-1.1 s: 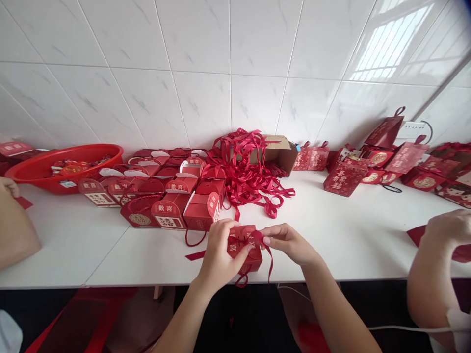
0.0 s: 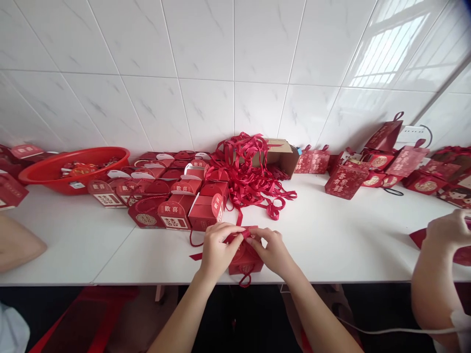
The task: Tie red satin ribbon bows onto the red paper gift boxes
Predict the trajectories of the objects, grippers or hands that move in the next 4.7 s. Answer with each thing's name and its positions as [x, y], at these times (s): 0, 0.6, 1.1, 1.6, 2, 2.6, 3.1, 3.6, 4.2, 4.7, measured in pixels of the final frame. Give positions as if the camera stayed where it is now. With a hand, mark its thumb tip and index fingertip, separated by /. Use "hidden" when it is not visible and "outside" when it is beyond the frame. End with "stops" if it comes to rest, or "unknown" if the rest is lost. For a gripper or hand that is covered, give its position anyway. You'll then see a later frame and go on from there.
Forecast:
red paper gift box with cord handle: [245, 255] [243, 254] [242, 256] [241, 257] [242, 259] [240, 261] [242, 259] [241, 266] [244, 273] [241, 275]
red satin ribbon: [245, 234] [243, 235] [237, 235] [243, 231] [244, 231] [241, 237] [243, 235] [246, 242] [246, 254] [240, 257]
left hand: [241, 232]/[245, 231] [234, 236]/[229, 236] [232, 234]/[224, 254] [248, 213]/[257, 212] [237, 233]/[237, 234] [237, 239]/[237, 242] [240, 235]/[239, 237] [238, 246]/[238, 252] [238, 250]/[239, 254] [237, 251]/[237, 255]
right hand: [248, 238]/[242, 236] [248, 234]/[243, 238] [243, 239]/[238, 239] [243, 238]/[244, 250] [247, 234]/[250, 233] [245, 242]/[241, 239] [244, 241]/[240, 249] [248, 249]/[242, 250] [257, 252]/[262, 262] [254, 255]/[236, 257]

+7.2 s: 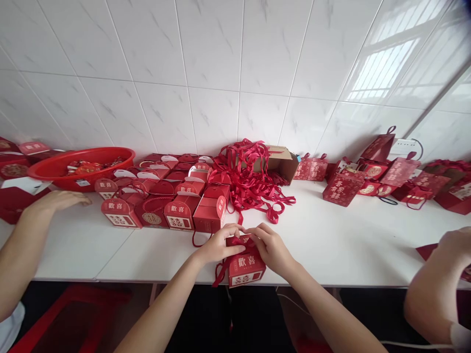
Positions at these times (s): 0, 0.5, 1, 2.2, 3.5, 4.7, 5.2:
left hand: [243, 249]/[236, 243] [246, 236]/[245, 235] [247, 244]/[242, 243] [250, 241]/[245, 239] [239, 228]/[237, 247] [244, 242]/[242, 238] [241, 236]/[231, 245]
right hand: [255, 237]/[243, 232] [256, 238]/[246, 235] [258, 238]/[253, 238] [255, 238]/[253, 236] [260, 235]/[255, 228] [252, 237]/[246, 232] [245, 244]/[243, 242]

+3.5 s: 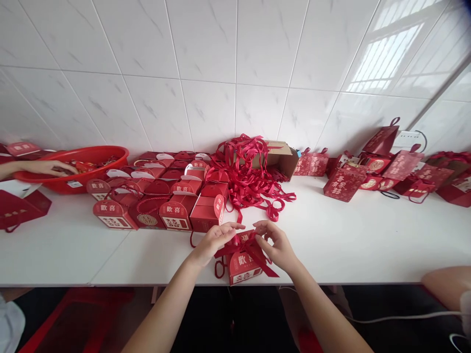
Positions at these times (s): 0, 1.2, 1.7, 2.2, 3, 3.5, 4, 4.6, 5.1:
red paper gift box with cord handle: [244, 260] [242, 259] [241, 261] [241, 261] [243, 264] [248, 266] [247, 265] [246, 275] [325, 184]
red satin ribbon: [244, 246] [243, 241] [240, 245] [241, 246] [246, 245] [249, 248] [249, 250] [246, 263] [325, 174]
left hand: [237, 229]/[236, 248] [243, 243]/[240, 238] [239, 237]/[229, 247] [240, 237]/[231, 243] [248, 249]/[246, 248] [253, 252]/[244, 254] [246, 253]/[240, 234] [212, 244]/[207, 240] [212, 246]/[205, 250]
right hand: [259, 236]/[254, 228] [251, 238]/[245, 233] [243, 246]/[242, 243] [242, 246]/[238, 251] [248, 237]/[250, 242] [257, 223]/[264, 234] [261, 236]/[259, 244] [259, 296]/[257, 233] [323, 241]/[331, 236]

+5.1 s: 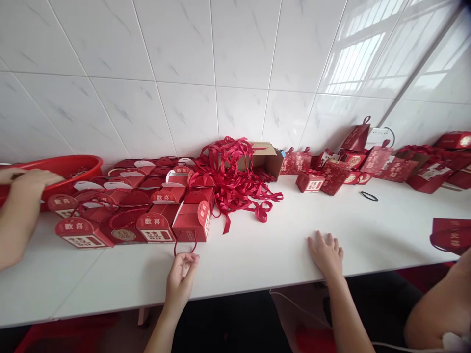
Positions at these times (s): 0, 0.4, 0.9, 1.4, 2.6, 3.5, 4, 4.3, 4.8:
red satin ribbon: hidden hidden hidden hidden [259, 206] [269, 253] [243, 215] [247, 225] [254, 244]
left hand: [197, 258]/[190, 263] [197, 259]/[190, 259] [212, 259]/[168, 241] [216, 264]/[184, 237] [210, 261]/[178, 244] [253, 267]/[257, 275] [172, 268]/[186, 276] [216, 247]/[211, 233] [220, 249]/[207, 228]
right hand: [311, 239]/[318, 233] [282, 261]/[290, 243] [250, 260]/[265, 231] [245, 229]/[260, 207] [255, 197]/[251, 201] [267, 243]/[285, 240] [307, 155]/[307, 164] unknown

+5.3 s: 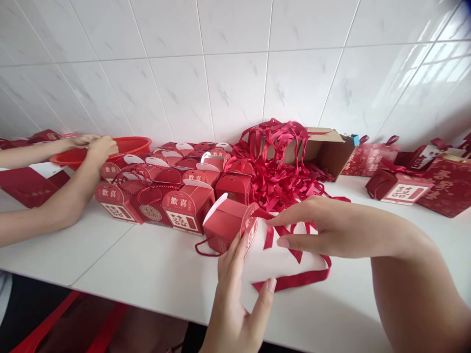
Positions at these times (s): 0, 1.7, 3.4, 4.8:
red paper gift box with cord handle: [230, 225] [273, 227] stops
red satin ribbon: [321, 272] [321, 272] [330, 221] [312, 230]
left hand: [267, 276]/[247, 231] [304, 290]/[307, 257] [259, 206]/[239, 213] [259, 199]/[243, 210]
right hand: [282, 245]/[277, 247] [315, 228]/[308, 237] [313, 159]/[318, 182] [274, 198]/[291, 202]

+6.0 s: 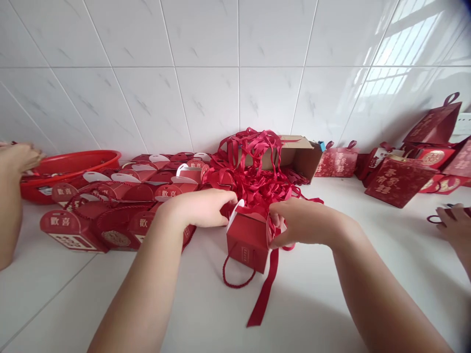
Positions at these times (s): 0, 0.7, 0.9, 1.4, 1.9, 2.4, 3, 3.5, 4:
red paper gift box with cord handle: [249, 237] [261, 231] stops
red satin ribbon: [275, 245] [257, 206] [260, 208] stops
right hand: [276, 245]/[282, 233] [280, 204]/[305, 202] [283, 205]/[284, 199] [286, 200]/[294, 204] [303, 168]/[308, 183] [302, 141]/[281, 150] [294, 150]/[296, 134] [294, 150]/[293, 146] [301, 145]/[300, 152]

